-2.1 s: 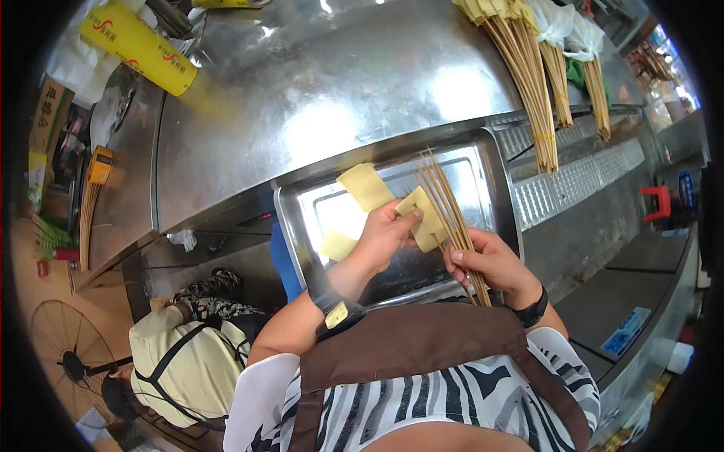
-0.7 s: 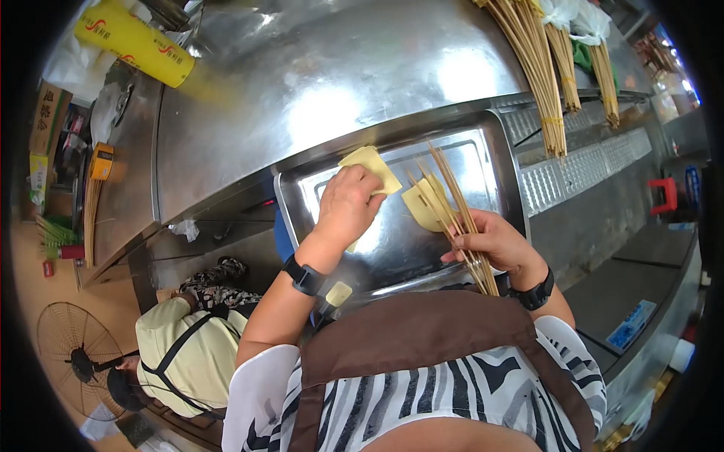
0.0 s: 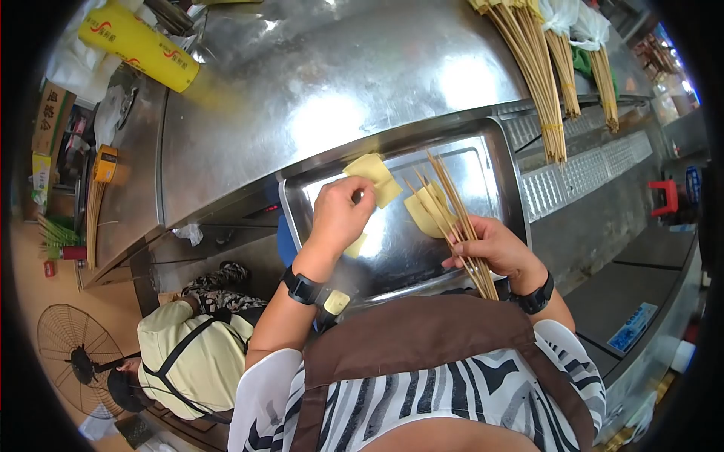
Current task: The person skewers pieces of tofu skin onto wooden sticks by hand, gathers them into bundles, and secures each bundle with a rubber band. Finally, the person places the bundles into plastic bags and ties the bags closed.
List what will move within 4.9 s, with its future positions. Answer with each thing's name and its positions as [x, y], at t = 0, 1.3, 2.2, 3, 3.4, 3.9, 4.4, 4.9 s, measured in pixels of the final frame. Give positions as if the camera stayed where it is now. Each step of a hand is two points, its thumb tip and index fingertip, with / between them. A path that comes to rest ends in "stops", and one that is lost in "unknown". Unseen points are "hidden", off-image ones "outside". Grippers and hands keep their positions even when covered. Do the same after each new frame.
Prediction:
tofu skin piece: [370, 175] [378, 169] [413, 207] [408, 197] [418, 214] [422, 213] stops
left hand: [371, 191]/[369, 191] [383, 180]/[377, 155] [397, 200]/[398, 186] [400, 198]/[393, 181] [420, 223]/[419, 202] [421, 210]/[424, 201] [354, 176]/[342, 166] [353, 176]/[355, 178]

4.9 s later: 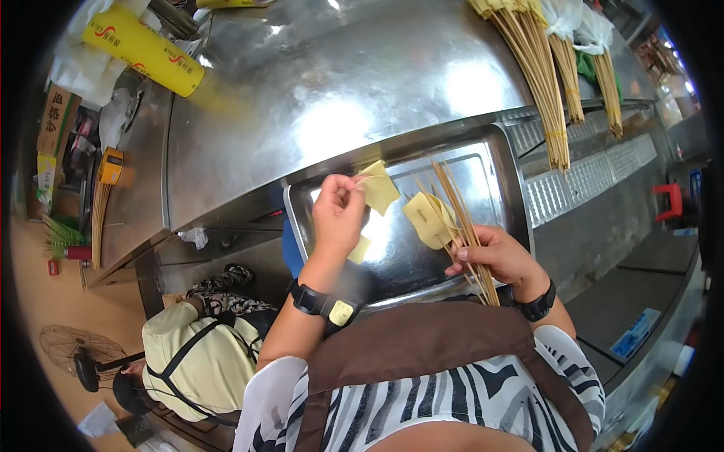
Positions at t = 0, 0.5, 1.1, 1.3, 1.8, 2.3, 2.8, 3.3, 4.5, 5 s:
tofu skin piece: [378, 189] [386, 200] [369, 188] [375, 188] [390, 202] [409, 216] [397, 198] [411, 203] [422, 223] [425, 222]
left hand: [357, 184]/[359, 185] [379, 194]/[384, 181] [368, 177]/[371, 163] [375, 181]/[378, 164] [387, 193]/[372, 163] [405, 212]/[408, 193] [385, 191]/[389, 178] [414, 220]/[400, 187] [423, 223]/[430, 220] [399, 216]/[385, 206]
right hand: [459, 250]/[455, 249] [456, 258]/[459, 255] [455, 266]/[462, 257] [455, 267]/[464, 257] [455, 265]/[464, 257] [455, 263]/[464, 254] [454, 263]/[464, 254] [457, 261]/[468, 251] [462, 250]/[459, 245] [459, 249]/[456, 251]

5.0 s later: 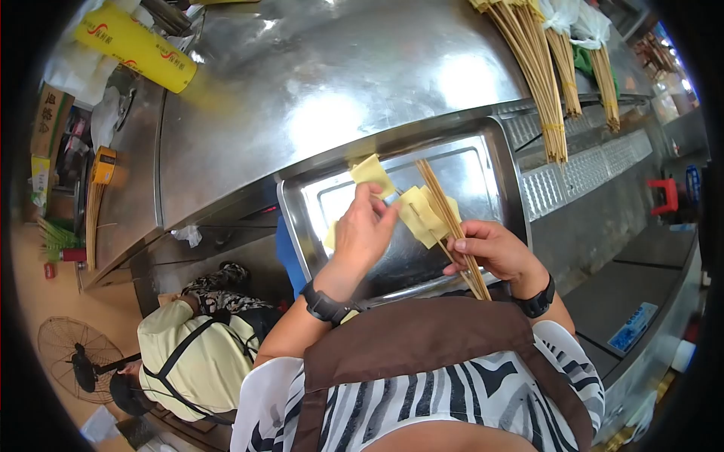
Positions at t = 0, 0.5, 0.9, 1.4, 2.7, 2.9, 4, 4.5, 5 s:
tofu skin piece: [372, 175] [375, 185] [379, 201] [349, 187] [380, 183] [372, 174] [395, 187] [395, 186] [405, 195]
left hand: [395, 210]/[380, 200] [370, 200]/[371, 194] [370, 218]/[382, 196] [344, 180]/[349, 171] [389, 190]/[392, 171] [379, 179]/[361, 151] [380, 179]/[378, 161] [391, 186]/[383, 162] [403, 205]/[388, 173]
right hand: [456, 243]/[453, 245] [458, 250]/[457, 245] [457, 250]/[456, 245] [458, 257]/[454, 253] [448, 265]/[452, 253] stops

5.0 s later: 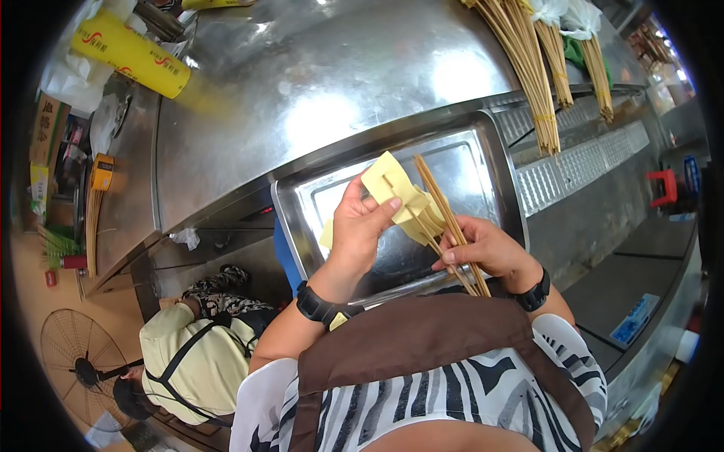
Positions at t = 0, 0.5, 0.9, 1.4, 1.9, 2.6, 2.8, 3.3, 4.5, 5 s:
bundle of wooden skewers with tofu skin: [451, 229] [452, 229] [452, 228] [440, 233] [437, 233] [439, 231] [440, 232] [444, 230] [446, 231] [449, 234]
tofu skin piece: [393, 188] [410, 204] [411, 207] [410, 208] [407, 213] hidden hidden hidden hidden hidden
tofu skin piece: [327, 234] [327, 234] [327, 234] [327, 234] [338, 242] [357, 186] [365, 178] [372, 170] [381, 186] [398, 204]
left hand: [395, 199]/[380, 168] [413, 217]/[409, 191] [414, 218]/[414, 197] [412, 212]/[407, 203] [341, 232]/[348, 218] [362, 182]/[354, 167] [365, 174]/[362, 166] [373, 166]/[377, 160] [384, 184]/[381, 163] [400, 202]/[395, 185]
right hand: [445, 257]/[442, 243] [446, 258]/[435, 236] [445, 255]/[439, 240] [448, 242]/[443, 248] [446, 244]/[444, 239] [445, 253]/[445, 244] [445, 254]/[443, 246] [444, 252]/[437, 246] stops

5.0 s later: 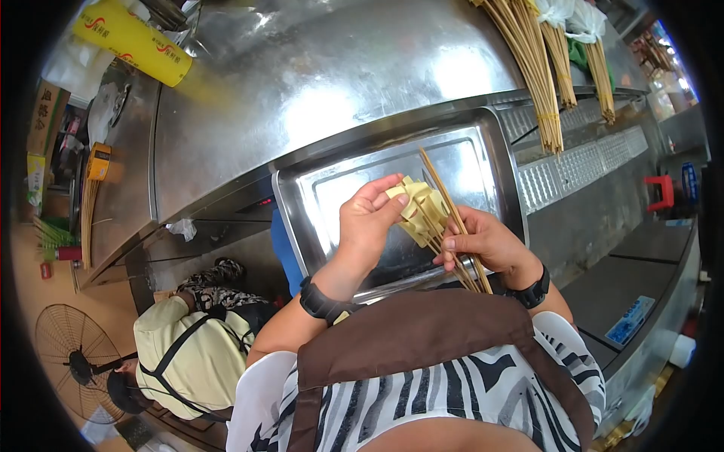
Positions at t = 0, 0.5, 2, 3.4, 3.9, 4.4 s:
steel tray: [397, 207] [397, 207] [397, 207] [390, 204] [359, 235] [271, 277]
bundle of wooden skewers with tofu skin: [452, 228] [452, 227] [458, 245] [496, 269] [542, 265] [532, 264]
left hand: [404, 195]/[399, 178] [387, 175]/[389, 170] [413, 247]/[410, 252] [318, 274]/[318, 256] [278, 308]/[283, 296] [217, 385]/[222, 376]
right hand: [445, 241]/[444, 232] [446, 239]/[443, 232] [458, 261]/[460, 249] [504, 268]/[508, 255] [545, 278]/[552, 266] [543, 275]/[547, 260]

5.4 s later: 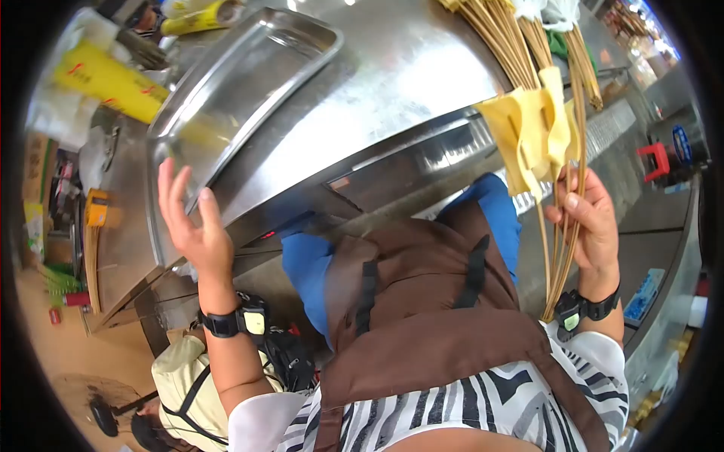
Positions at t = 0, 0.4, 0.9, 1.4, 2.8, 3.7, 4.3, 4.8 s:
bundle of wooden skewers with tofu skin: [560, 186] [538, 85] [567, 0] [634, 43] outside outside outside [307, 87]
left hand: [201, 188]/[188, 168] [301, 148]/[311, 138] [339, 134]/[342, 107] [441, 79]/[446, 57] outside outside outside [382, 73]/[405, 71]
right hand: [568, 197]/[572, 184] [548, 83]/[548, 79] [579, 2]/[576, 2] [639, 45]/[639, 45] outside outside outside outside

